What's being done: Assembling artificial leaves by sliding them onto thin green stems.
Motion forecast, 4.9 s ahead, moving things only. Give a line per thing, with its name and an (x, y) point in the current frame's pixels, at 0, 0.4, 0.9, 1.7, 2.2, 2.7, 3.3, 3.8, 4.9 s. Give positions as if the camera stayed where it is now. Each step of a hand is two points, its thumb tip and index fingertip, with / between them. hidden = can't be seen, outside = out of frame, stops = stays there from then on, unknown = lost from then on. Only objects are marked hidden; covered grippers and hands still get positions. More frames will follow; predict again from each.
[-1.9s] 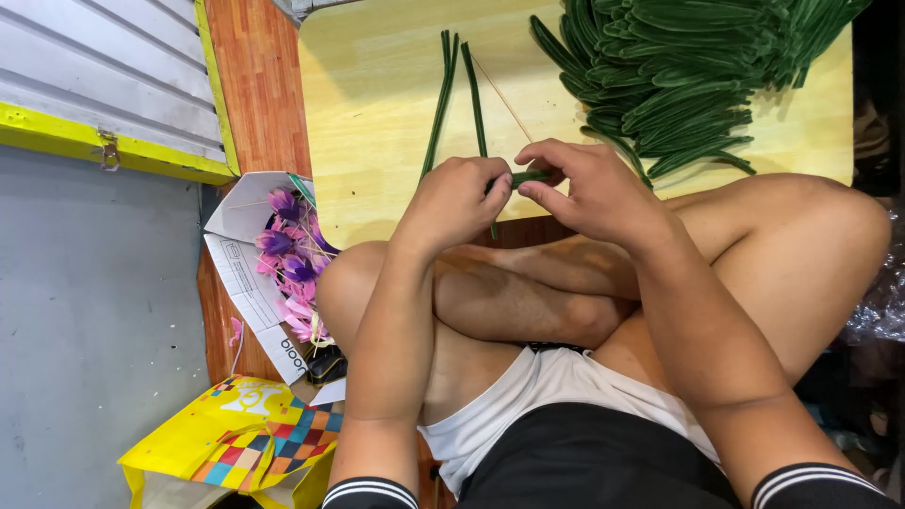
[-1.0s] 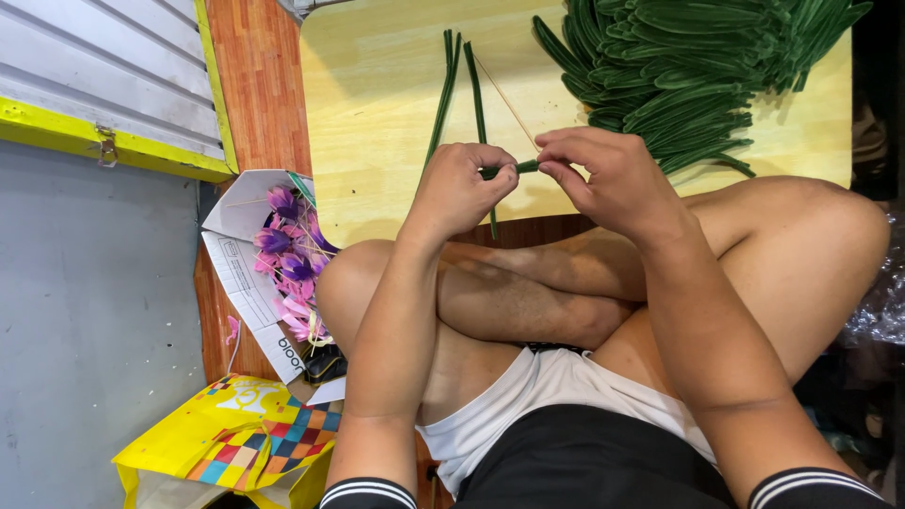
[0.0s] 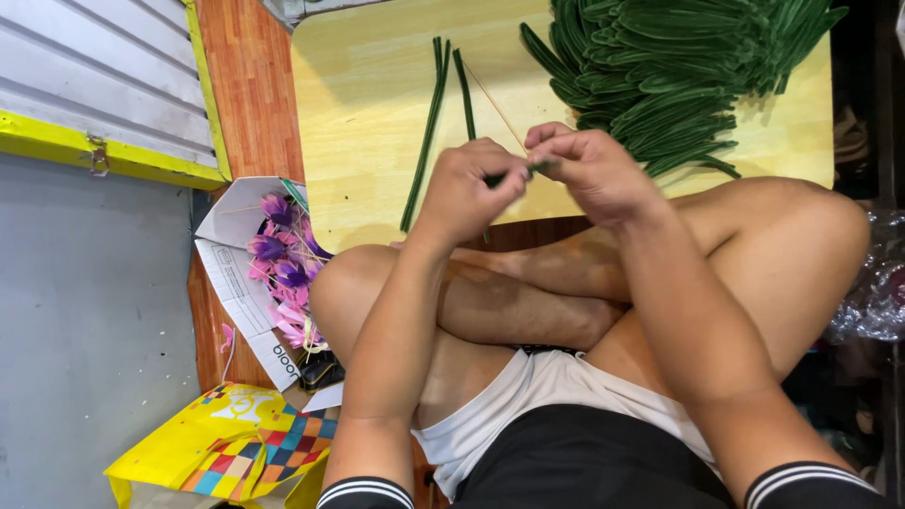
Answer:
green pipe-cleaner leaf: (502, 175) (497, 171) (489, 175) (504, 179) (483, 111) (474, 121) (627, 52) outside hidden
green pipe cleaners (leaf strands): (471, 127) (471, 127) (471, 127) (471, 127) (471, 127) (471, 127) (471, 127) (484, 143) (462, 192)
left hand: (524, 172)/(529, 184) (506, 170)/(514, 188) (500, 175)/(508, 178) (502, 182)/(515, 190) (531, 138)/(517, 127) (506, 124)/(502, 112) (415, 91)/(416, 88) (491, 171)/(483, 177) (401, 77)/(413, 75)
right hand: (530, 163)/(524, 164) (509, 160)/(520, 157) (514, 170)/(519, 167) (517, 174)/(514, 174) (542, 139)/(539, 129) (522, 159)/(516, 177) outside/(726, 4) outside (498, 227)/(471, 220)

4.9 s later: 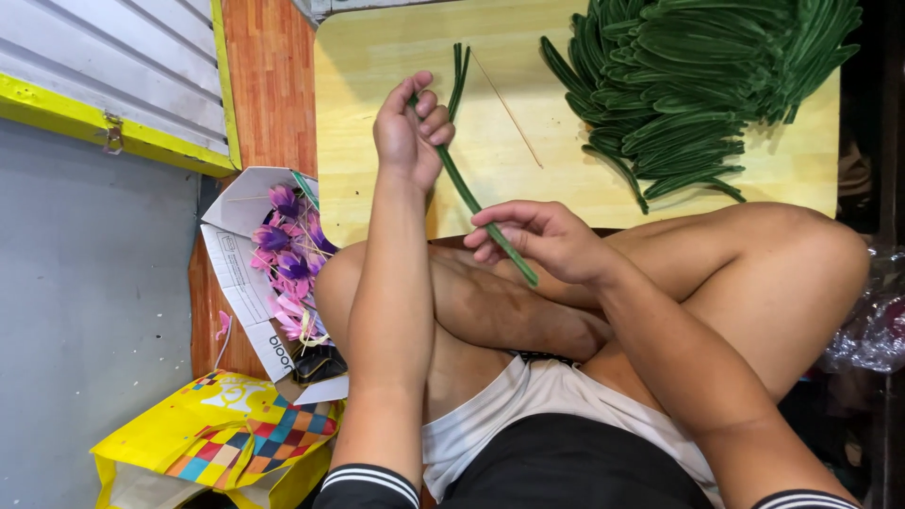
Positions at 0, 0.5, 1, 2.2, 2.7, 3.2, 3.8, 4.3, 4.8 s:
green pipe cleaners (leaf strands): (468, 195) (500, 170) (477, 170) (497, 127) (526, 125) (523, 134) (534, 126) (529, 129) (511, 135)
left hand: (414, 82)/(426, 80) (484, 114)/(513, 136) (451, 112)/(458, 125) (470, 108)/(481, 100) (526, 143)/(522, 137) (517, 144)/(511, 136) (521, 144)/(511, 131) (513, 152)/(494, 141) (522, 141)/(534, 127)
right hand: (500, 233)/(474, 224) (500, 189)/(493, 204) (495, 199)/(493, 206) (513, 183)/(517, 170) (546, 155)/(546, 155) (547, 151)/(549, 151) (540, 154)/(561, 142) (537, 158)/(559, 147) (537, 156)/(553, 130)

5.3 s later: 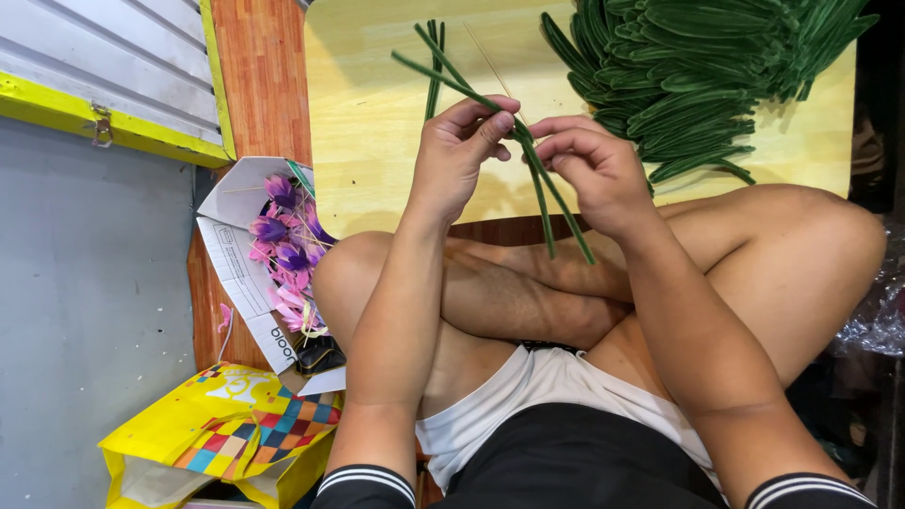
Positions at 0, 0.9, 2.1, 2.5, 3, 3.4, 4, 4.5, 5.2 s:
green pipe cleaners (leaf strands): (522, 136) (548, 132) (559, 155) (548, 165) (534, 146) (545, 155) (537, 140) (539, 158) (564, 189)
left hand: (512, 116)/(516, 103) (536, 132)/(484, 101) (546, 148)/(564, 148) (542, 154)/(544, 160) (524, 153)/(531, 160) (530, 150)/(531, 155) (530, 134)/(532, 133) (529, 146)/(530, 143) (539, 162)/(545, 146)
right hand: (549, 152)/(536, 154) (555, 132)/(557, 146) (564, 159)/(560, 166) (552, 159)/(549, 168) (543, 155)/(541, 158) (551, 140)/(548, 144) (547, 143)/(543, 144) (540, 152)/(538, 146) (546, 167)/(544, 166)

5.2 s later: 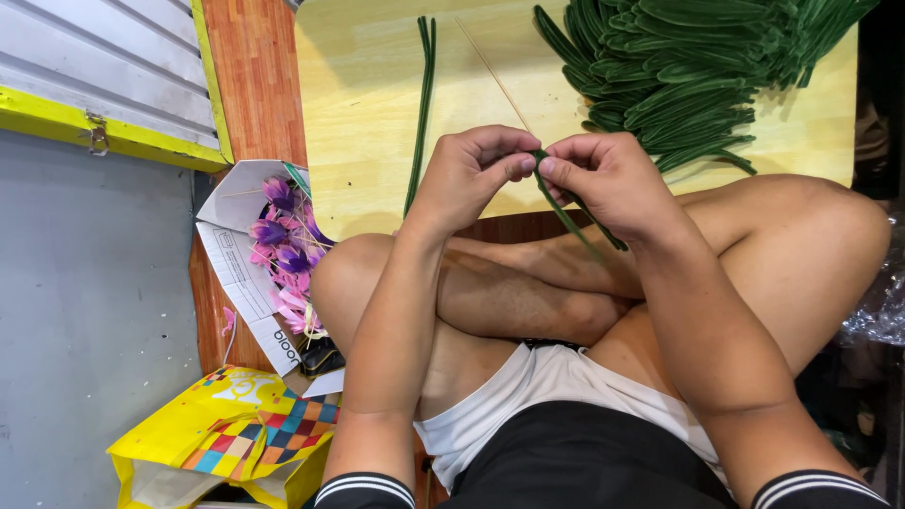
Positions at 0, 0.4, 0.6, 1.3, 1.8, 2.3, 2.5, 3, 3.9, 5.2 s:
green pipe cleaners (leaf strands): (557, 187) (542, 162) (541, 155) (508, 136) (495, 131) (532, 63) (511, 83) (497, 92) (493, 113) (505, 166)
left hand: (531, 160)/(537, 144) (512, 142)/(522, 139) (503, 136)/(512, 134) (463, 108)/(455, 98) (438, 101)/(420, 92) (544, 155)/(537, 93) (551, 160)/(570, 110) (524, 148)/(557, 96) (421, 92)/(420, 77) (518, 163)/(518, 178)
right hand: (539, 164)/(537, 164) (555, 169)/(548, 162) (567, 163)/(560, 160) (543, 156)/(542, 174) (543, 155)/(543, 179) (567, 118)/(560, 141) (564, 126)/(557, 150) (554, 129)/(570, 104) (555, 132)/(561, 128) (553, 150)/(552, 149)

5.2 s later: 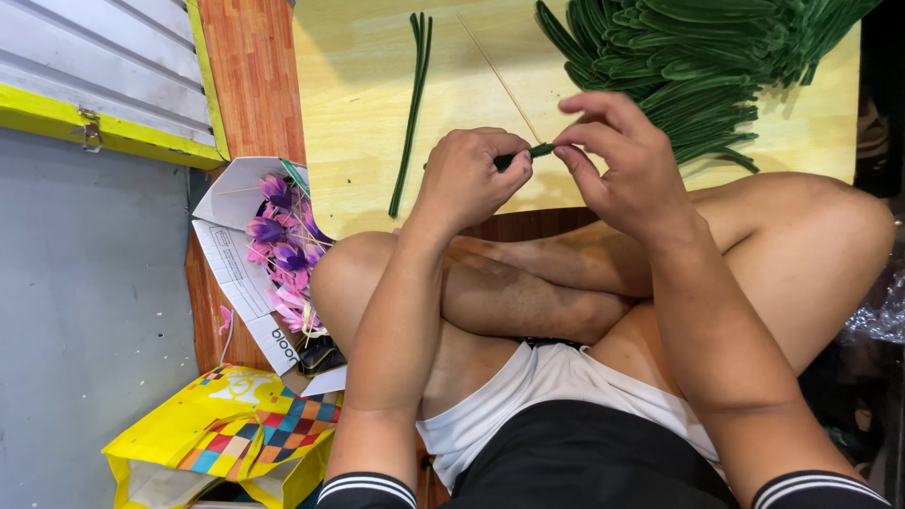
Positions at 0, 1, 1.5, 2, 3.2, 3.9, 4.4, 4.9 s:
green pipe cleaners (leaf strands): (509, 160) (507, 147) (532, 154) (511, 163) (522, 68) (490, 106) (606, 10) hidden
left hand: (522, 157)/(522, 172) (524, 139)/(522, 148) (542, 153)/(556, 163) (525, 162)/(533, 172) (554, 133)/(545, 110) (530, 108)/(523, 95) (356, 53)/(363, 48) (415, 134)/(406, 131)
right hand: (558, 144)/(557, 143) (536, 145)/(543, 149) (558, 146)/(555, 145) (546, 149)/(538, 158) (562, 132)/(550, 141) (537, 150)/(536, 174) (685, 48)/(665, 55) outside

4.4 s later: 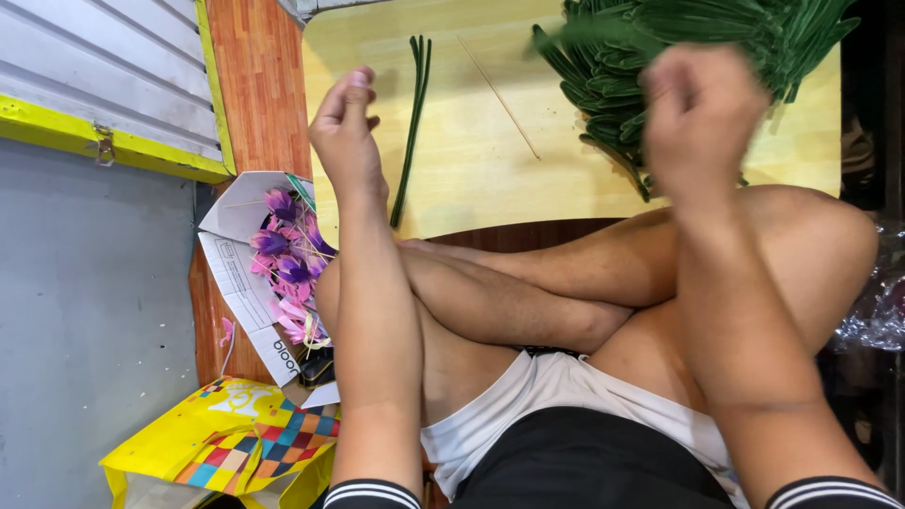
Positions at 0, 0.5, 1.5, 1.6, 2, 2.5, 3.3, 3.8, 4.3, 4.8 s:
bunch of green pipe cleaners: (413, 130) (413, 134) (514, 126) (516, 125) (516, 121) (517, 124) (474, 118) (437, 110) (425, 126) (426, 131)
left hand: (363, 76)/(370, 71) (417, 151)/(409, 148) (524, 139)/(519, 133) (522, 138)/(519, 133) (526, 141)/(521, 132) (525, 141)/(527, 135) (486, 113)/(487, 108) (409, 72)/(434, 60) (378, 68)/(388, 43) (379, 63)/(386, 61)
right hand: (671, 69)/(653, 76) outside (518, 123)/(517, 123) (518, 123)/(518, 124) (517, 125)/(522, 127) (512, 125)/(518, 121) (491, 145)/(477, 144) (490, 179)/(486, 207) (488, 194)/(488, 223) (488, 195)/(479, 212)

